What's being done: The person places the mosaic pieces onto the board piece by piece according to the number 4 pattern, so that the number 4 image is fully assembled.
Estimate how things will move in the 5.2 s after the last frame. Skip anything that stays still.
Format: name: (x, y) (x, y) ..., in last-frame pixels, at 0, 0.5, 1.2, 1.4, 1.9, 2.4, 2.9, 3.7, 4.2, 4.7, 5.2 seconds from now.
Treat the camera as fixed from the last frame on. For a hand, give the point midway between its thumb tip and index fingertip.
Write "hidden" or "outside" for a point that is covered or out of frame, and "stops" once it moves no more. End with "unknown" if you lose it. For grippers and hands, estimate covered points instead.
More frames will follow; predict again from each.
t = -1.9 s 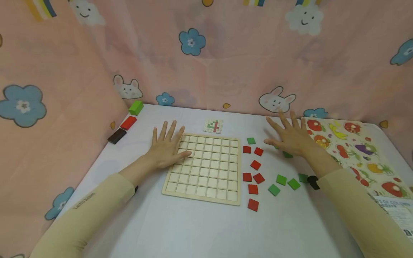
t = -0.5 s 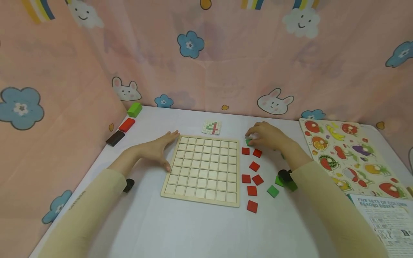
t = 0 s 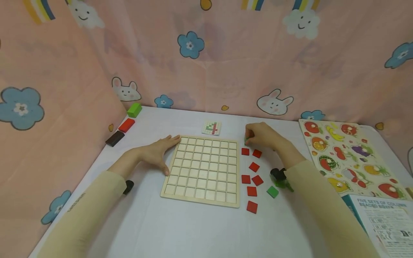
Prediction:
green square tile: (248, 141) (218, 141) (216, 144) stops
green square tile: (286, 156) (286, 156) (286, 156) (286, 156) (285, 156) (286, 156) (231, 146) (207, 150) stops
lime green square tile: (275, 147) (275, 147) (275, 147) (275, 147) (275, 147) (275, 147) (275, 147) (275, 147) (275, 147) (276, 147) (226, 142)
right hand: (247, 141) (218, 139) (231, 139) (258, 139) (286, 157) (286, 156) (234, 147) (208, 148) (260, 140) (277, 147) (229, 140)

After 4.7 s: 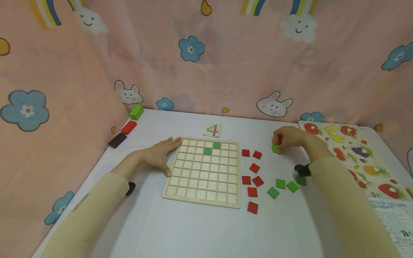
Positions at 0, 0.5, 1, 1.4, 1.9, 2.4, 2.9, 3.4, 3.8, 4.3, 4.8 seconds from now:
lime green square tile: (276, 148) (226, 143) (198, 155) stops
lime green square tile: (280, 183) (280, 183) (280, 183) (280, 183) (280, 183) (280, 183) (278, 183) (278, 182) (277, 181) (255, 163) (199, 153)
right hand: (277, 148) (229, 141) (199, 154) (202, 154) (260, 153) (281, 182) (279, 185) (278, 181) (278, 183) (256, 163) (201, 153)

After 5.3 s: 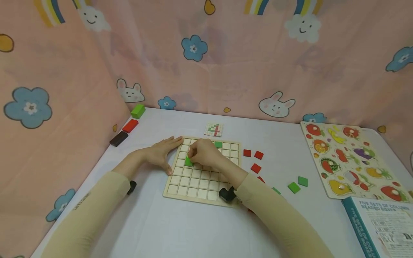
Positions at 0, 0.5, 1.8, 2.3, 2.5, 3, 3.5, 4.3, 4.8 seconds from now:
green square tile: (276, 191) hidden (273, 191) (238, 171) (215, 165) (187, 169) stops
right hand: (190, 161) (204, 153) (274, 192) (240, 171) (218, 163) (189, 167) (192, 171) (279, 182) (290, 186)

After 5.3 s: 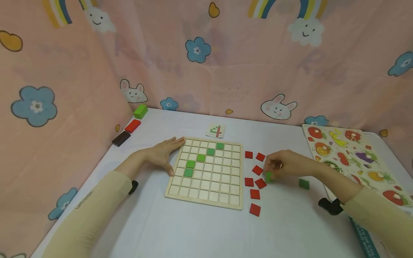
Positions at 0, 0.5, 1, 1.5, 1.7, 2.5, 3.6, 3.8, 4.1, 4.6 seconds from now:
lime green square tile: (268, 176) (221, 167) (201, 167) (197, 174) stops
green square tile: (304, 183) (304, 183) (304, 183) (304, 183) (304, 183) (305, 184) (263, 176) (241, 172) (217, 166) (207, 175)
right hand: (270, 177) (223, 166) (201, 166) (198, 173) (204, 168) (300, 180) (265, 176) (244, 172) (220, 166) (208, 174)

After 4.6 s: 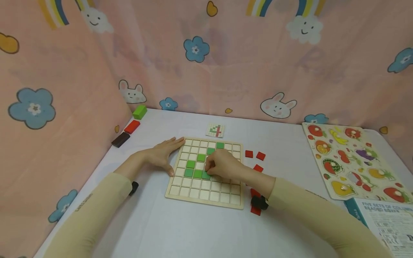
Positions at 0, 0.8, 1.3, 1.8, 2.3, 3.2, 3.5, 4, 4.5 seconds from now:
red square tile: (249, 153) (249, 153) (249, 153) (249, 150) (224, 148) (219, 152) stops
red square tile: (261, 156) (261, 156) (261, 156) (261, 156) (261, 156) (261, 156) (261, 156) (260, 155) (246, 149)
right hand: (208, 174) (208, 175) (246, 151) (251, 148) (226, 146) (228, 148) (250, 150) (262, 157) (247, 148)

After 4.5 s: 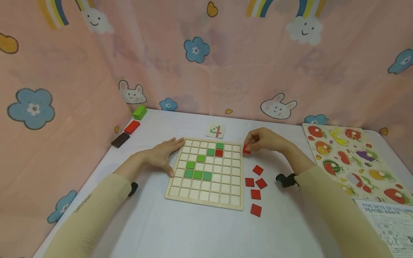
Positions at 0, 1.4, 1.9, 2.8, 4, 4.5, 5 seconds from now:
red square tile: (247, 150) (218, 160) stops
red square tile: (257, 170) (257, 170) (257, 170) (235, 157) (217, 168) stops
right hand: (247, 149) (246, 160) (256, 170) (237, 158) (246, 172) (251, 182) (250, 177)

